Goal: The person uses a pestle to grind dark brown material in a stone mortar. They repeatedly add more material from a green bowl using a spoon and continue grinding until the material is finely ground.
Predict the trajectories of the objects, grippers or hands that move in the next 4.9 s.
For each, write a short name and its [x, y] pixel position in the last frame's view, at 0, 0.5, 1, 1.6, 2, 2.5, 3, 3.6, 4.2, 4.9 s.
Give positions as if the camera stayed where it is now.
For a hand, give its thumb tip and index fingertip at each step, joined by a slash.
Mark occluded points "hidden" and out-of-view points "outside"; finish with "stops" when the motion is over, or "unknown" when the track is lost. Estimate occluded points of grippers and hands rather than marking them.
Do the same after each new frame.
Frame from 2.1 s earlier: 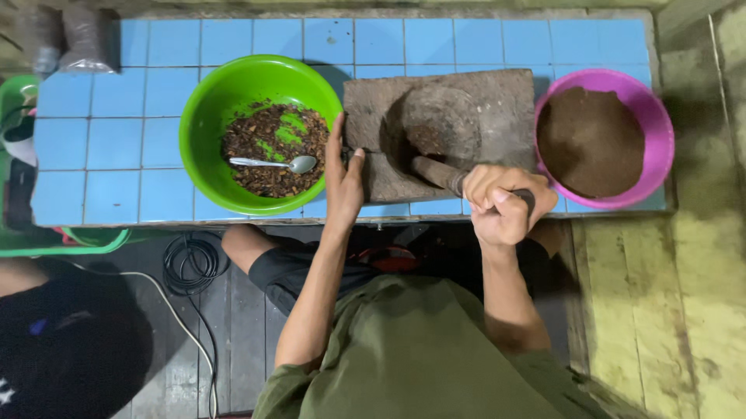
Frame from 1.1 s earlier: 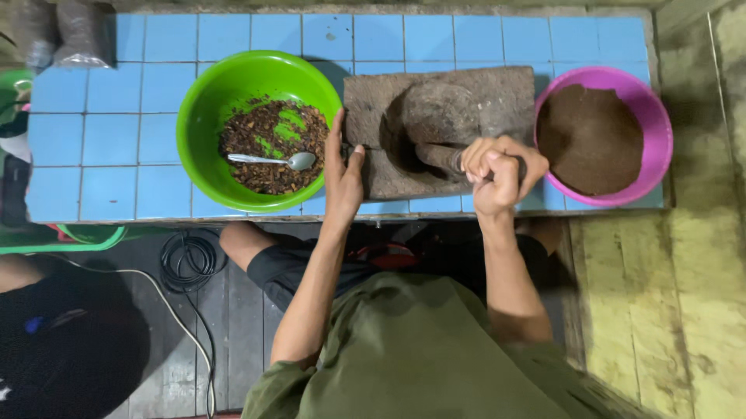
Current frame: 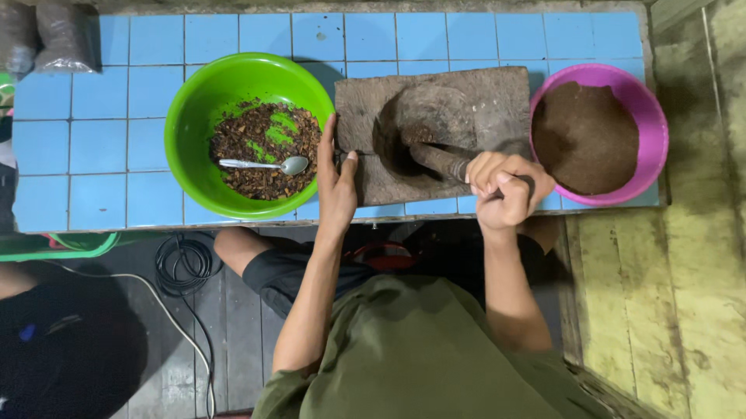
dark brown wooden pestle: [459, 168] [467, 154] [464, 180] [449, 182] [461, 181] [456, 172] [462, 157] [457, 169] [448, 164] [469, 175]
right hand: [496, 177]/[487, 194] [521, 153]/[507, 170] [504, 189]/[498, 205] [485, 202]/[477, 216] [496, 191]/[492, 212] [491, 173]/[487, 194] [508, 160]/[498, 180] [500, 176]/[489, 193] [481, 170]/[472, 189] [515, 184]/[502, 201]

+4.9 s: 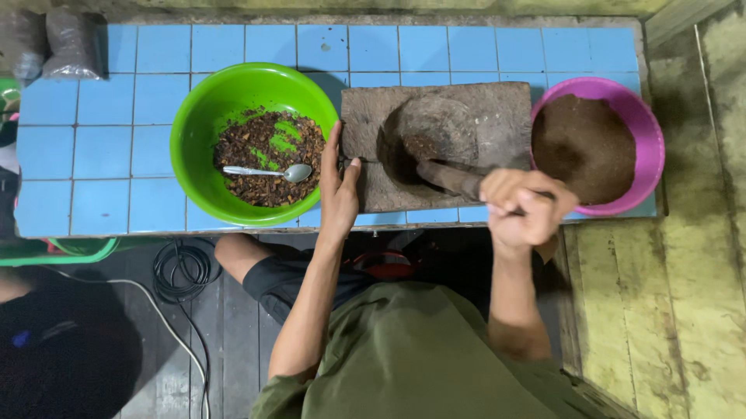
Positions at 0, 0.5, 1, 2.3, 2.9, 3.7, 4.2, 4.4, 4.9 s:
dark brown wooden pestle: [472, 185] [473, 173] [474, 168] [474, 183] [482, 166] [507, 152] [495, 142] [507, 127] [500, 129]
right hand: [517, 194]/[504, 211] [536, 169]/[524, 188] [548, 153]/[533, 173] [528, 188]/[519, 206] [544, 159]/[533, 175] [604, 103]/[588, 126] [582, 85]/[562, 110] [596, 69]/[588, 94] [592, 79]/[581, 104]

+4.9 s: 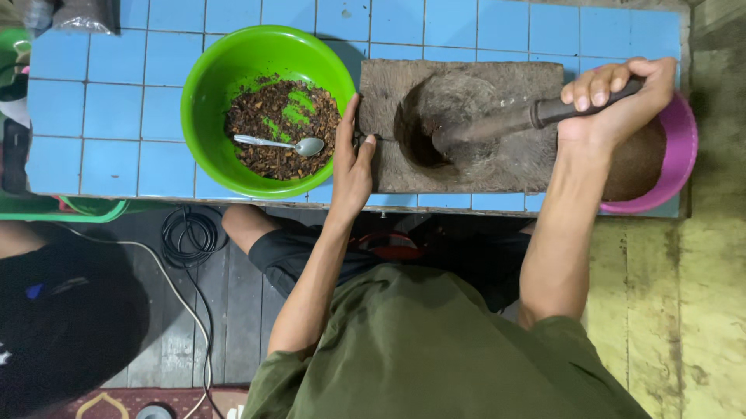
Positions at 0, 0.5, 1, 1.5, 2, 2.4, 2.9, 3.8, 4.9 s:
dark brown wooden pestle: [528, 115] [524, 135] [513, 141] [507, 116] [524, 102] [524, 102] [504, 123] [473, 183] [506, 175]
right hand: [638, 66]/[622, 92] [622, 75]/[608, 105] [605, 106]/[592, 127] [589, 58]/[576, 84] [620, 38]/[608, 63] [620, 40]/[610, 64] [587, 72]/[574, 99] [506, 216]/[502, 230] [570, 177]/[560, 203]

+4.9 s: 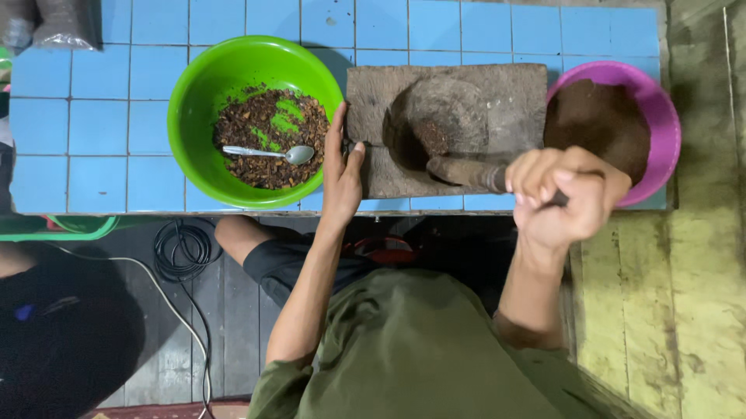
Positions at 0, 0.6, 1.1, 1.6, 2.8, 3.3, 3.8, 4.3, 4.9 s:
dark brown wooden pestle: [494, 177] [500, 175] [483, 177] [464, 165] [455, 149] [493, 170] [502, 171] [505, 167] [499, 169]
right hand: [557, 176]/[548, 202] [563, 185]/[549, 205] [530, 194]/[518, 208] [500, 175]/[494, 195] [490, 147]/[480, 169] [544, 161]/[534, 191] [568, 165]/[559, 192] [581, 163]/[566, 184] [573, 162]/[558, 187]

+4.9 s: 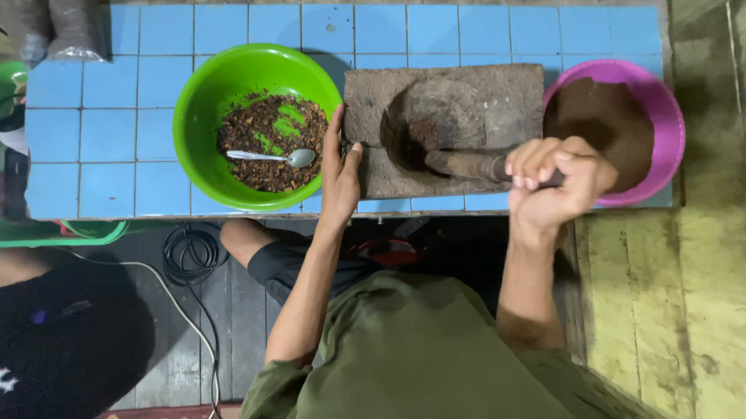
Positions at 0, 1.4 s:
dark brown wooden pestle: [492, 166] [468, 176]
right hand: [564, 158]/[551, 183] [510, 190]/[501, 211]

